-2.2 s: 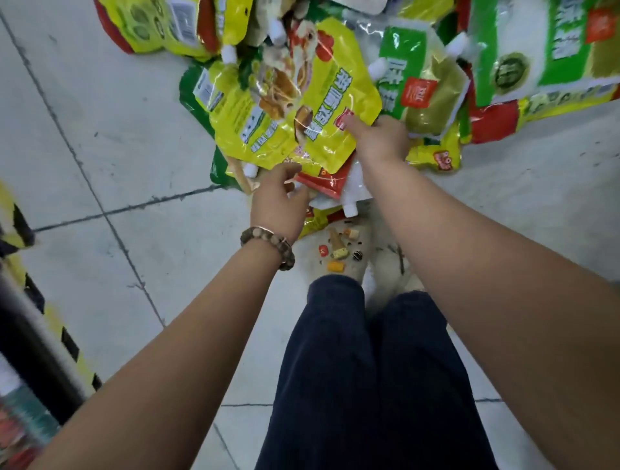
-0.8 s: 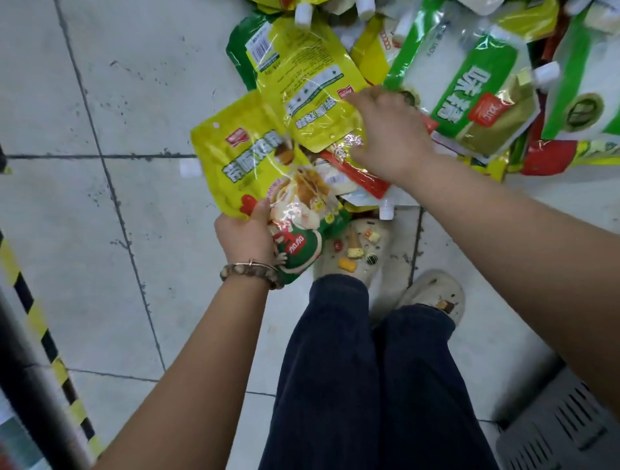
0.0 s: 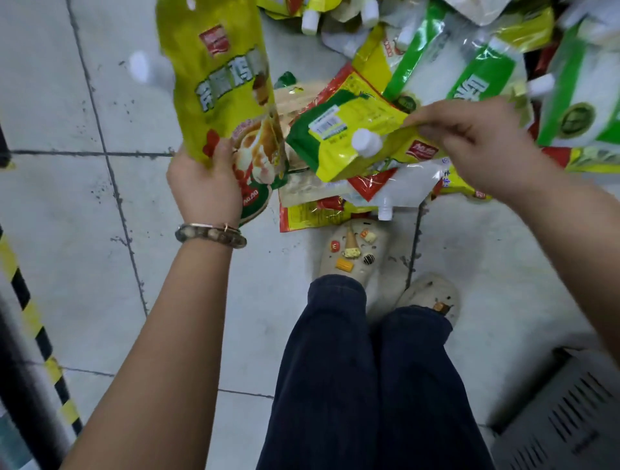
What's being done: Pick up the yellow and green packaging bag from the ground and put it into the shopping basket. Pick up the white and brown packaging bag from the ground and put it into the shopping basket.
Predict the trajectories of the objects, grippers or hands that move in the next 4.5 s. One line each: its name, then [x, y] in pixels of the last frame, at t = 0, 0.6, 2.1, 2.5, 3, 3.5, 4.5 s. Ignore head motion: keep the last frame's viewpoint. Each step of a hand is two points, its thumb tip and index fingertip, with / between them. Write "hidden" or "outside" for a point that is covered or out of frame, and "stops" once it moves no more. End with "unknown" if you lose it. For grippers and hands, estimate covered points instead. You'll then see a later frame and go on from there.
yellow and green spouted chicken bouillon pouch: [228, 102] [323, 108] [261, 164] [408, 115] hidden outside outside
yellow and green spouted chicken bouillon pouch: [354, 134] [386, 175] [282, 166] [458, 123] hidden hidden outside
red-bordered yellow seasoning packet: [360, 174] hidden [350, 107] outside hidden outside outside
left hand: [224, 131]/[222, 139] [314, 115]/[327, 147] [270, 191]/[265, 188] [371, 177]/[367, 164] unknown
right hand: [416, 127]/[397, 116] [394, 85]/[384, 68] [373, 143]/[384, 131] outside unknown

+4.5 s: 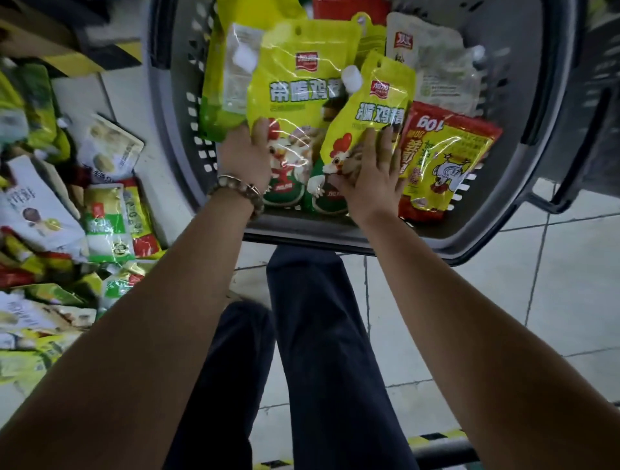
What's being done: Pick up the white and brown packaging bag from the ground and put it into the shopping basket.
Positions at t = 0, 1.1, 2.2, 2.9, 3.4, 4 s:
yellow and green spouted chicken bouillon pouch: [294, 111] [276, 106] stops
yellow and green spouted chicken bouillon pouch: [363, 131] [343, 141] stops
white, green and gold spouted MSG pouch: [124, 288] [124, 288] [124, 299] [144, 303] [182, 335] [199, 343]
white spouted pouch with red logo: [167, 313] [167, 313] [167, 313] [167, 313] [167, 313] [162, 325]
left hand: [259, 112]/[253, 131] [181, 179]/[140, 140] [143, 318]/[132, 319] [149, 323]/[170, 320] [174, 342]/[173, 342] [189, 349]/[195, 348]
right hand: [330, 171]/[374, 124] [228, 164]/[238, 86] [130, 300]/[115, 290] [135, 306]/[120, 307] [151, 306]/[148, 293] [172, 321]/[157, 303]

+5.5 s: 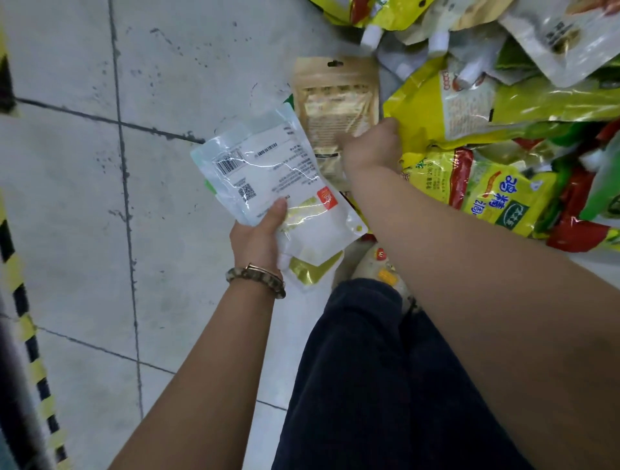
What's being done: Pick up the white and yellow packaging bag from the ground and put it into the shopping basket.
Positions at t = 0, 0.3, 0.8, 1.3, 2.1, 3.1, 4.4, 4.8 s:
white, green and gold spouted MSG pouch: [308, 264] [304, 269] [608, 61] hidden outside outside hidden hidden
white spouted pouch with red logo: [279, 184] [284, 184] outside hidden outside outside hidden hidden
brown paper pouch: [334, 116] [386, 146] outside hidden outside outside hidden hidden
left hand: [285, 203]/[276, 196] [266, 191]/[273, 198] [612, 226]/[613, 210] unknown
right hand: [342, 132]/[376, 127] [383, 156]/[398, 149] outside unknown

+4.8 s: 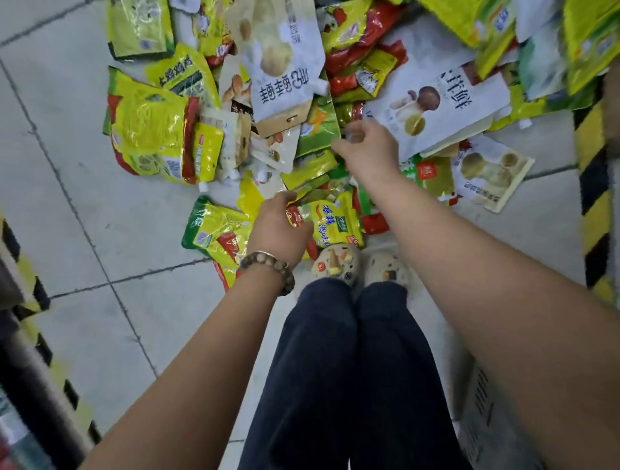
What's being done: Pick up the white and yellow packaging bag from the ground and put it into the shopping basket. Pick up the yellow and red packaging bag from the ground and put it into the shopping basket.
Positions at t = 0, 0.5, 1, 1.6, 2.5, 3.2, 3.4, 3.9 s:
white and beige seasoning pouch: [276, 53] [279, 62] [263, 44] [250, 193] [221, 189] [221, 129] [215, 149] [190, 177]
white mushroom seasoning pouch with black label: [262, 131] [262, 131] [262, 131] [262, 131] [254, 132] [283, 189] [273, 197] [262, 192]
large yellow and green chicken seasoning bag: [318, 128] [318, 128] [318, 128] [318, 128] [318, 128] [318, 128] [318, 128] [284, 98]
left hand: [309, 216]/[294, 190] [297, 193]/[289, 178] [270, 165]/[267, 155] [250, 188]/[257, 187] [234, 187]/[229, 186] [263, 170]/[270, 178] [265, 199]/[262, 188] [249, 195]/[249, 192]
right hand: [333, 138]/[344, 125] [321, 69]/[325, 79] [290, 61]/[306, 49] [301, 145]/[304, 133] [313, 103]/[307, 97] [266, 126]/[257, 121] [281, 90]/[288, 79] [282, 87]/[298, 87]

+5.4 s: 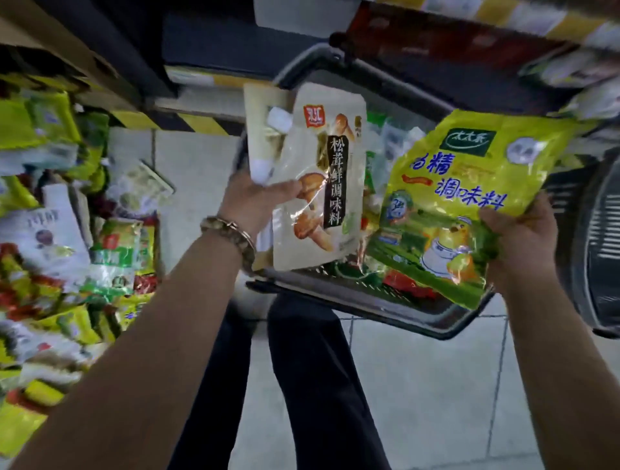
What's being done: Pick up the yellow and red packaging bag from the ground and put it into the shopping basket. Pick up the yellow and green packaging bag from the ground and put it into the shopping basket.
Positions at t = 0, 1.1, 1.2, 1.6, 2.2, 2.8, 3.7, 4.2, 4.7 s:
white and beige seasoning pouch: [263, 141] [296, 135] [294, 134] [293, 153] stops
white mushroom seasoning pouch with black label: [320, 174] [366, 155] [365, 156] [357, 173] stops
large yellow and green chicken seasoning bag: [460, 199] [443, 193] stops
yellow rooster bag with red ends: [136, 366] [136, 366] [136, 366] [136, 366] [136, 366] [146, 371] [117, 436] [156, 461] [162, 452]
yellow and green spouted chicken bouillon pouch: [110, 417] [110, 417] [110, 417] [110, 417] [110, 417] [110, 417] [110, 417] [136, 386] [140, 388]
left hand: [304, 187]/[295, 167] [329, 172]/[309, 138] [325, 172]/[307, 134] [269, 204]/[249, 162] [73, 458]/[50, 443] [144, 414]/[135, 407] [122, 439]/[132, 428] [153, 469]/[160, 464] [163, 455]/[165, 456]
right hand: [476, 216]/[495, 189] [342, 191]/[362, 155] [336, 193]/[360, 154] [331, 182]/[358, 139] [130, 398]/[128, 361] [147, 361]/[151, 326] [135, 436]/[135, 418] [163, 391]/[139, 372] [148, 394]/[128, 374]

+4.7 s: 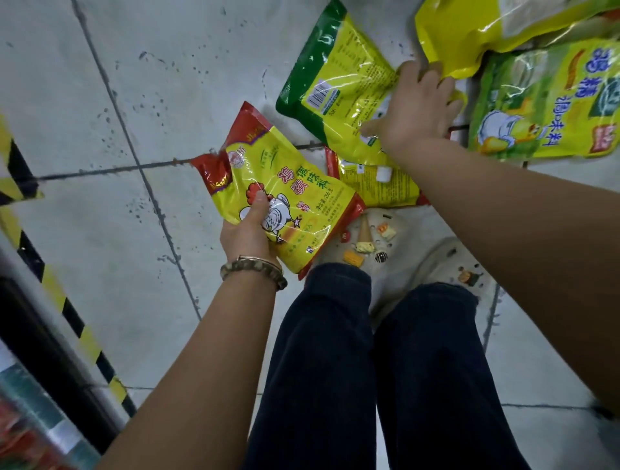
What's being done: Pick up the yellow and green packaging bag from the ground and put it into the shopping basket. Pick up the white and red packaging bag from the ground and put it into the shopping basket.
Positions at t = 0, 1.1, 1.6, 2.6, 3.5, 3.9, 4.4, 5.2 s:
yellow rooster bag with red ends: [279, 192] [275, 203] [241, 201] hidden outside outside outside hidden
yellow and green spouted chicken bouillon pouch: [354, 92] [353, 186] [308, 183] hidden outside outside outside hidden
small yellow packet with red edges: [378, 181] [378, 181] [388, 172] outside outside outside outside hidden
left hand: [268, 193]/[259, 190] [314, 193]/[302, 183] [282, 189]/[266, 187] unknown
right hand: [364, 122]/[409, 68] [382, 189]/[404, 185] [382, 157]/[393, 126] unknown

